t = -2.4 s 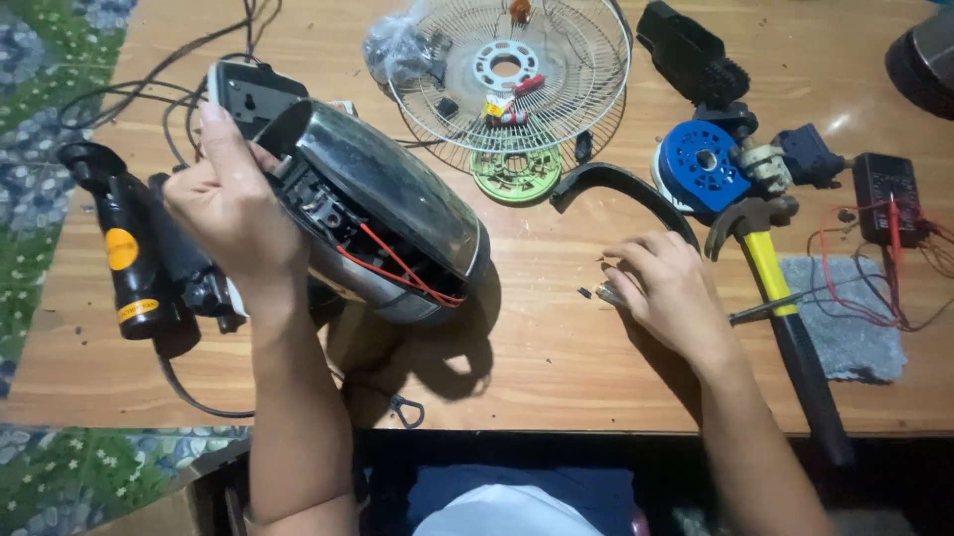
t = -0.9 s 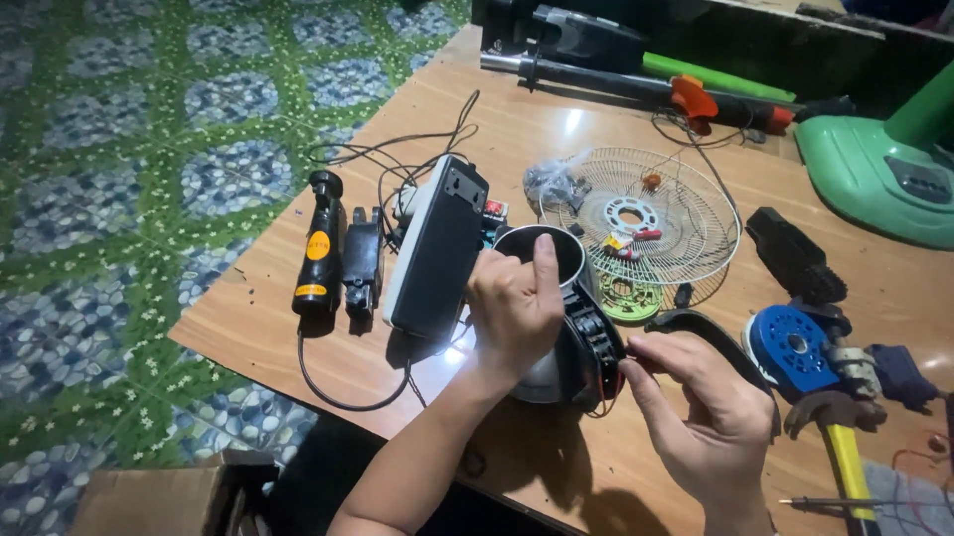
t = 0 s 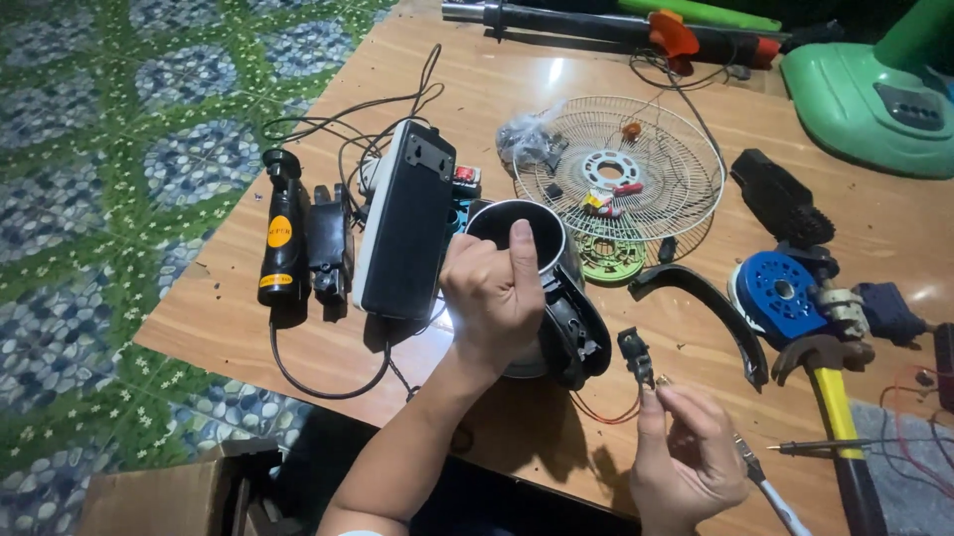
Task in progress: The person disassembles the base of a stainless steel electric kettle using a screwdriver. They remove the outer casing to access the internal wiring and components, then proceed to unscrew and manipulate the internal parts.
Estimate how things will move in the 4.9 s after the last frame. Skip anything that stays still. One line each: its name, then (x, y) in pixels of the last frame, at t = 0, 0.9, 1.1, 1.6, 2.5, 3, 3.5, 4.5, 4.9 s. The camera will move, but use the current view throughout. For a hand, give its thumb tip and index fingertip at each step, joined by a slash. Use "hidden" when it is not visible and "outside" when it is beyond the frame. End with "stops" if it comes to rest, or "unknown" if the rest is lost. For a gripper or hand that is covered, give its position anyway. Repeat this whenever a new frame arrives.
stainless steel electric kettle: (529, 290) (540, 304) (542, 305) (544, 306) (538, 313) stops
black kettle switch assembly with red wires: (637, 354) (592, 332) (592, 331) (596, 330) (580, 355) (573, 366) stops
left hand: (520, 229)/(524, 294) (555, 253)/(546, 305) (559, 254)/(548, 307) (584, 270)/(552, 322) (591, 331)/(564, 324) (581, 333)/(541, 334) (583, 328)/(542, 332) (588, 330)/(550, 331) (587, 328)/(551, 330)
right hand: (648, 390)/(664, 387) (612, 368)/(606, 349) (619, 366)/(610, 342) (623, 363)/(608, 340) (598, 378)/(589, 359) (604, 385)/(598, 363) (591, 402)/(596, 390) (594, 399)/(581, 382) (601, 395)/(592, 370)

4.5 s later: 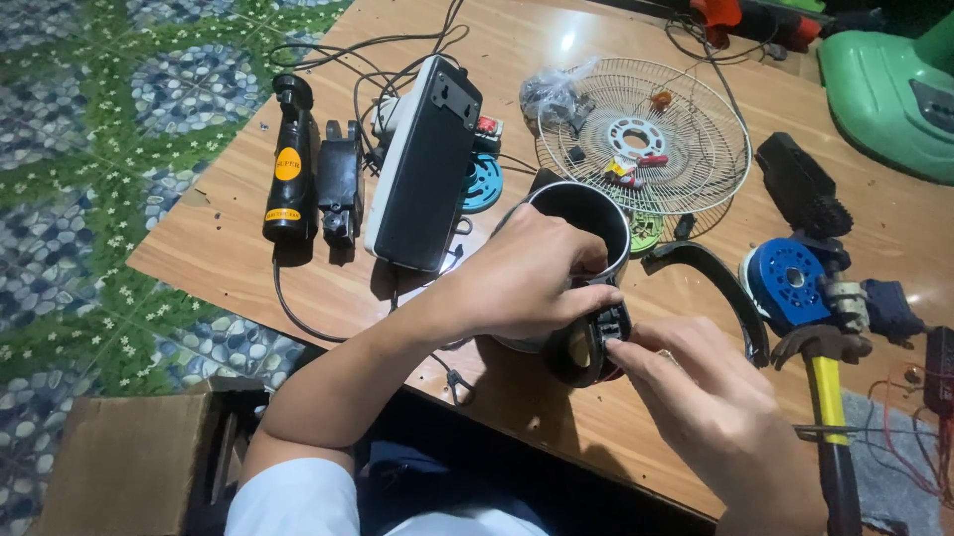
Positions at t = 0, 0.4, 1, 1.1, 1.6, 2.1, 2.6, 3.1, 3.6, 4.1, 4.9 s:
clear-handled tester screwdriver: hidden hidden (673, 363) (673, 363) (704, 361) (775, 405) (751, 402) (743, 395) (741, 394) (739, 400) (720, 347)
right hand: (627, 363)/(616, 345) (631, 360)/(626, 334) (648, 388)/(648, 368) (654, 386)/(661, 360) (701, 372)/(707, 358) (835, 419)/(876, 408) (812, 417)/(845, 406) (795, 413)/(833, 403) (791, 416)/(833, 401) (780, 419)/(820, 403) (738, 352)/(784, 309)

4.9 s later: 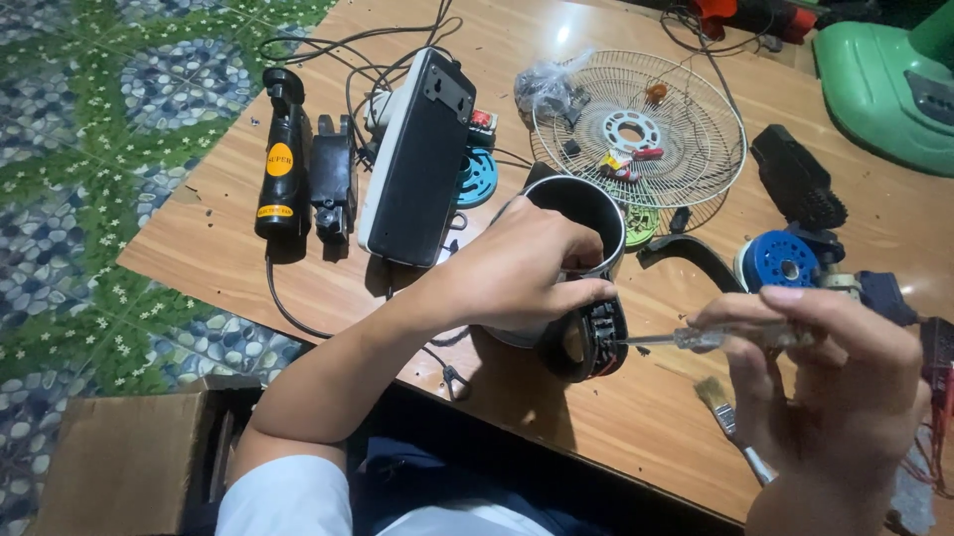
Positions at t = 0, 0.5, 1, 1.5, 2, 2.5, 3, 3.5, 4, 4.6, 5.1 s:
clear-handled tester screwdriver: (718, 338) (720, 359) (713, 349) (704, 350) (699, 368) (658, 355) (661, 349) (668, 332) (648, 338) (674, 344) (678, 340)
left hand: (617, 291)/(581, 283) (616, 289)/(580, 284) (616, 290)/(581, 285) (615, 292)/(573, 286) (615, 289)/(572, 285) (616, 291)/(572, 286) (614, 291)/(570, 286) (616, 291)/(572, 288) (621, 274)/(621, 241) (571, 248)/(551, 260) (560, 245)/(552, 261)
right hand: (736, 343)/(783, 299) (711, 350)/(761, 380) (721, 365)/(728, 325) (683, 363)/(712, 340) (678, 392)/(741, 388) (648, 368)/(732, 384) (651, 369)/(698, 354) (674, 349)/(679, 328) (656, 343)/(699, 342) (695, 365)/(697, 339) (674, 352)/(718, 332)

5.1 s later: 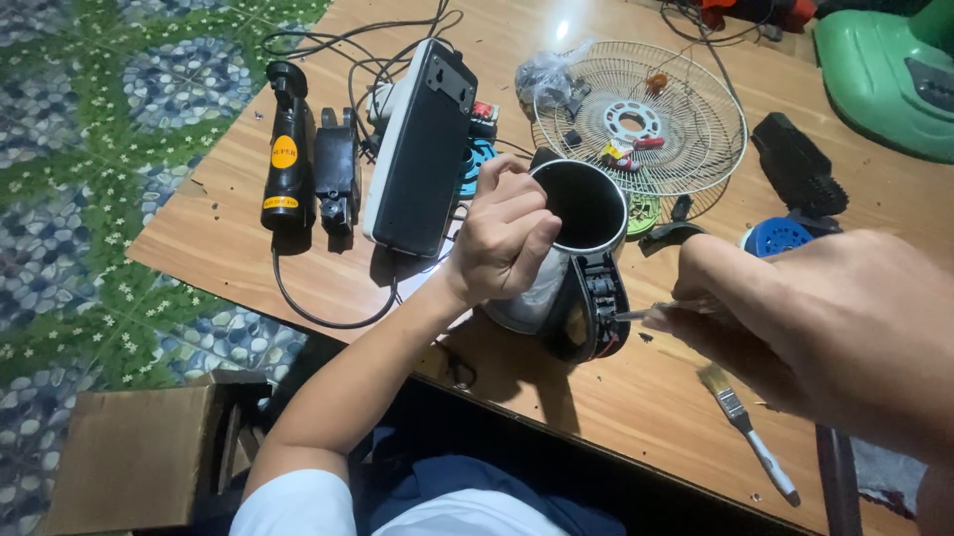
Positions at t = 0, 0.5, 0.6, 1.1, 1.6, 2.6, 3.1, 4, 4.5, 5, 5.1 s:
clear-handled tester screwdriver: (668, 311) (685, 306) (682, 306) (818, 374) (646, 398) (624, 408) (628, 408) (640, 406) (643, 394) (642, 376) (644, 376)
right hand: (665, 324)/(707, 302) (650, 326)/(713, 292) (646, 324)/(696, 289) (909, 390)/(900, 397) (605, 359)/(612, 352) (590, 365)/(599, 358) (588, 363)/(596, 357) (599, 352)/(606, 344) (605, 327)/(622, 322) (610, 316)/(621, 315) (614, 314)/(624, 312)

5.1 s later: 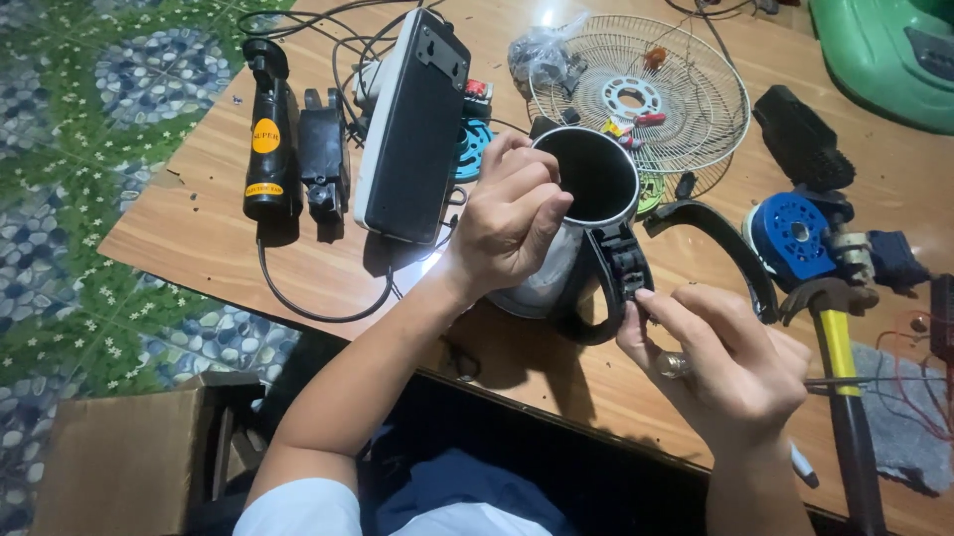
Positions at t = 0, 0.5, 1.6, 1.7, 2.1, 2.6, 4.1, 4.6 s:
black kettle switch assembly with red wires: (628, 266) (636, 274) (658, 287) (652, 283) (630, 270) (627, 267) (641, 272) (639, 277)
clear-handled tester screwdriver: (669, 363) (680, 315) (746, 323) (740, 318) (715, 303) (704, 309) (720, 313) (717, 323)
left hand: (560, 200)/(558, 213) (563, 201)/(559, 215) (563, 201)/(558, 215) (563, 202)/(558, 216) (561, 202)/(555, 216) (570, 199)/(555, 217) (638, 233)/(593, 237) (622, 338)/(647, 251)
right hand: (633, 298)/(645, 296) (654, 308)/(644, 232) (649, 319)/(669, 258) (646, 316)/(660, 252) (644, 316)/(640, 240) (650, 317)/(634, 239) (652, 307)/(643, 257) (655, 309)/(651, 261)

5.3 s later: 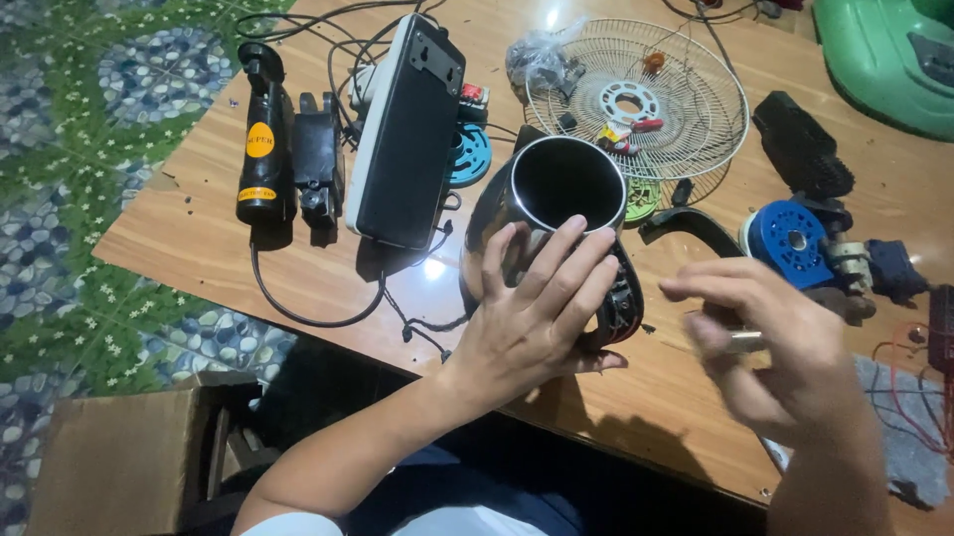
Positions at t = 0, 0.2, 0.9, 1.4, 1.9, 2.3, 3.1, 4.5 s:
clear-handled tester screwdriver: (741, 341) (814, 351) (784, 365) (766, 368) (763, 368) (759, 371) (756, 370) (751, 370)
left hand: (632, 363)/(612, 262) (631, 359)/(610, 265) (626, 336)/(611, 269) (626, 336)/(612, 270) (614, 339)/(612, 272) stops
right hand: (693, 318)/(672, 289) (758, 314)/(732, 310) (765, 368)/(821, 348) (731, 373)/(804, 356) (723, 373)/(799, 353) (725, 377)/(797, 362) (729, 378)/(797, 361) (732, 391)/(803, 369)

